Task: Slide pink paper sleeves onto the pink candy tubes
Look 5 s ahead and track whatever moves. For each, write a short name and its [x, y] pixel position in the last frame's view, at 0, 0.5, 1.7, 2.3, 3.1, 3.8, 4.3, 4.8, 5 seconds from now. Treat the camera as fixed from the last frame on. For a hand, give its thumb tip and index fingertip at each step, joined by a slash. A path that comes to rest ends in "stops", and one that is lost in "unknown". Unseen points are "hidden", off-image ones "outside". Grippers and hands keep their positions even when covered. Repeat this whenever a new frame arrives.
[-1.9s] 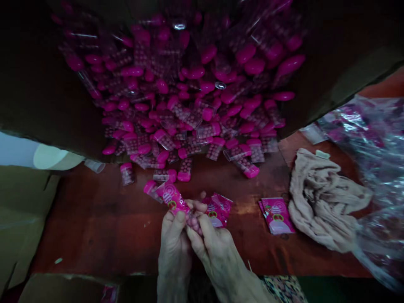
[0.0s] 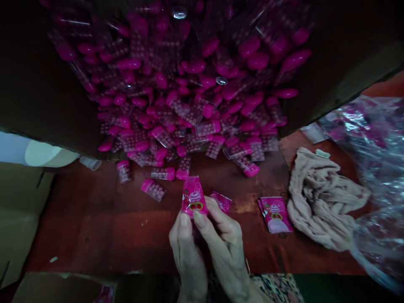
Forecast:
clear tube of pink candies: [195, 224] [201, 220] [200, 206] [205, 219] [211, 212] [210, 209] [203, 214] [193, 218] [197, 219]
pink printed sleeve: [193, 197] [197, 195] [191, 191] [202, 188] [204, 193] [199, 186] [186, 199] [179, 203] [183, 207]
pink tube cap: hidden hidden hidden [204, 203] [203, 197] [203, 192] hidden hidden hidden
left hand: [188, 218]/[193, 218] [200, 223]/[199, 220] [188, 204]/[190, 193] [192, 209]/[196, 204] [190, 205]/[190, 208] [200, 195]/[204, 192] [188, 205]/[201, 204] [171, 193]/[189, 197] [178, 197]/[188, 191]
right hand: [195, 215]/[187, 208] [206, 213]/[196, 199] [203, 215]/[203, 195] [209, 220]/[204, 231] [207, 219]/[204, 224] [208, 218]/[204, 226] [206, 220]/[201, 225] [196, 228]/[195, 220] [197, 219]/[193, 213]

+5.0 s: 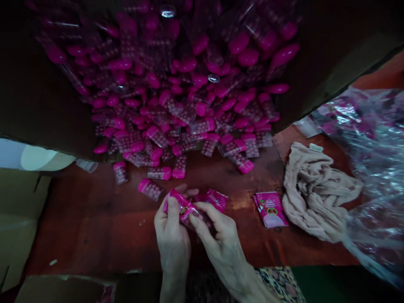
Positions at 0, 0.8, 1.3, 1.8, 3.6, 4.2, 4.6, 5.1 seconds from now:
clear tube of pink candies: [192, 216] [203, 217] [201, 223] [203, 213] [197, 217] [193, 209] [182, 214] [191, 244]
pink printed sleeve: [179, 205] [186, 208] [185, 215] [184, 203] [182, 195] [178, 191] [167, 188] [194, 204]
left hand: [173, 195]/[183, 189] [179, 203]/[179, 207] [169, 198]/[180, 205] unknown
right hand: [193, 216]/[189, 210] [199, 217]/[196, 213] [199, 224]/[196, 221] [201, 216]/[199, 210] [201, 217]/[197, 233] [189, 212]/[185, 216] unknown

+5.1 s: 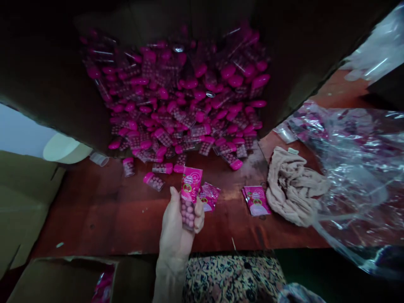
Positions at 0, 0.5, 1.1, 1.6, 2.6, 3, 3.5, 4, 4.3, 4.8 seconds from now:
clear tube of pink candies: [188, 212] [204, 235] [210, 217] [209, 216] [205, 204] [203, 208] [191, 211] [193, 218] [183, 215] [180, 217]
pink printed sleeve: [191, 183] [204, 195] [235, 194] [226, 191] [195, 180] [196, 182] [178, 191] [182, 192] [173, 201] [170, 205]
left hand: [176, 187]/[197, 198] [207, 217]/[213, 217] [214, 219]/[214, 214] [214, 217]/[213, 211] [194, 199]/[194, 195] [196, 196]/[200, 201] [179, 204]/[191, 195] [182, 205]/[196, 198] [158, 196]/[157, 189] [160, 190]/[166, 195]

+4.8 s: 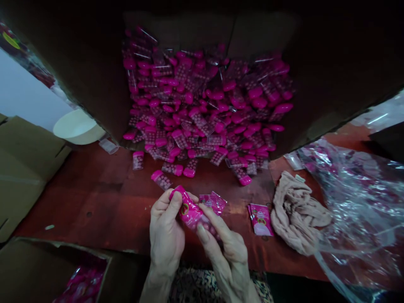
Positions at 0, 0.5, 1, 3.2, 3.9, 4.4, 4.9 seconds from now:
clear tube of pink candies: [199, 221] [205, 218] [213, 207] [225, 218] [202, 258] [191, 236] [148, 193]
pink printed sleeve: [187, 208] [187, 206] [178, 187] [192, 185] stops
pink tube cap: hidden hidden [185, 194] [201, 186] stops
left hand: [182, 191]/[187, 197] [179, 192]/[181, 196] [172, 175]/[171, 182] [233, 299]/[230, 302] [204, 257]/[202, 241] [201, 236]/[197, 227] [155, 190]/[153, 188]
right hand: [202, 232]/[202, 205] [206, 225]/[203, 205] [217, 205]/[210, 194] [234, 226]/[217, 220] [200, 277]/[194, 256] [225, 245]/[217, 245] [147, 181]/[148, 173]

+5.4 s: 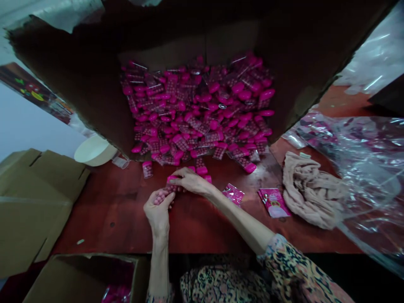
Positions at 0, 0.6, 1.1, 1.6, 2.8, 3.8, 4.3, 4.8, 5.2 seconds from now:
clear tube of pink candies: [162, 196] [172, 200] [178, 206] [167, 211] [193, 185] [200, 189] stops
pink printed sleeve: [199, 180] [199, 180] [199, 180] [199, 180] [204, 183] [206, 181] [212, 188] [212, 188] [210, 191]
pink tube cap: [208, 179] [208, 179] [208, 179] [208, 179] [209, 180] [211, 179] [217, 185] [217, 185] [214, 185]
candy tube with pink cap: [173, 181] [188, 187] [199, 192] [236, 167] stops
left hand: [173, 192]/[167, 193] [187, 197]/[181, 196] [196, 203]/[189, 204] [182, 205]/[178, 206] [198, 184]/[197, 185] [207, 189]/[205, 190] [207, 191]/[204, 192] [207, 192]/[206, 192] [209, 189]/[208, 187]
right hand: [168, 180]/[171, 187] [188, 185]/[186, 193] [200, 192]/[195, 193] [242, 165]/[241, 161] [206, 185]/[209, 181] [209, 184]/[209, 176] [217, 189]/[214, 183] [216, 187]/[215, 184] [214, 188]/[212, 185]

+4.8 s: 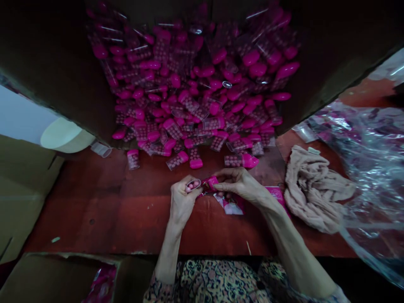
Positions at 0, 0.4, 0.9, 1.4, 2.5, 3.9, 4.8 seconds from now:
clear tube of pink candies: [193, 186] [191, 184] [192, 184] [186, 183] [196, 211] [216, 238] [218, 230]
pink printed sleeve: [206, 187] [204, 190] [204, 190] [200, 187] [200, 181] stops
pink tube cap: [213, 183] [210, 182] [211, 181] [231, 168] [209, 215] [230, 223] [228, 211]
left hand: [201, 189]/[199, 190] [203, 186]/[202, 184] [202, 185]/[200, 185] [197, 182]/[194, 184] [221, 224]/[205, 226] unknown
right hand: [211, 185]/[210, 180] [209, 186]/[206, 182] [209, 184]/[207, 182] [227, 169]/[226, 167] [207, 204]/[205, 195] [209, 256]/[220, 205] [218, 237]/[222, 200]

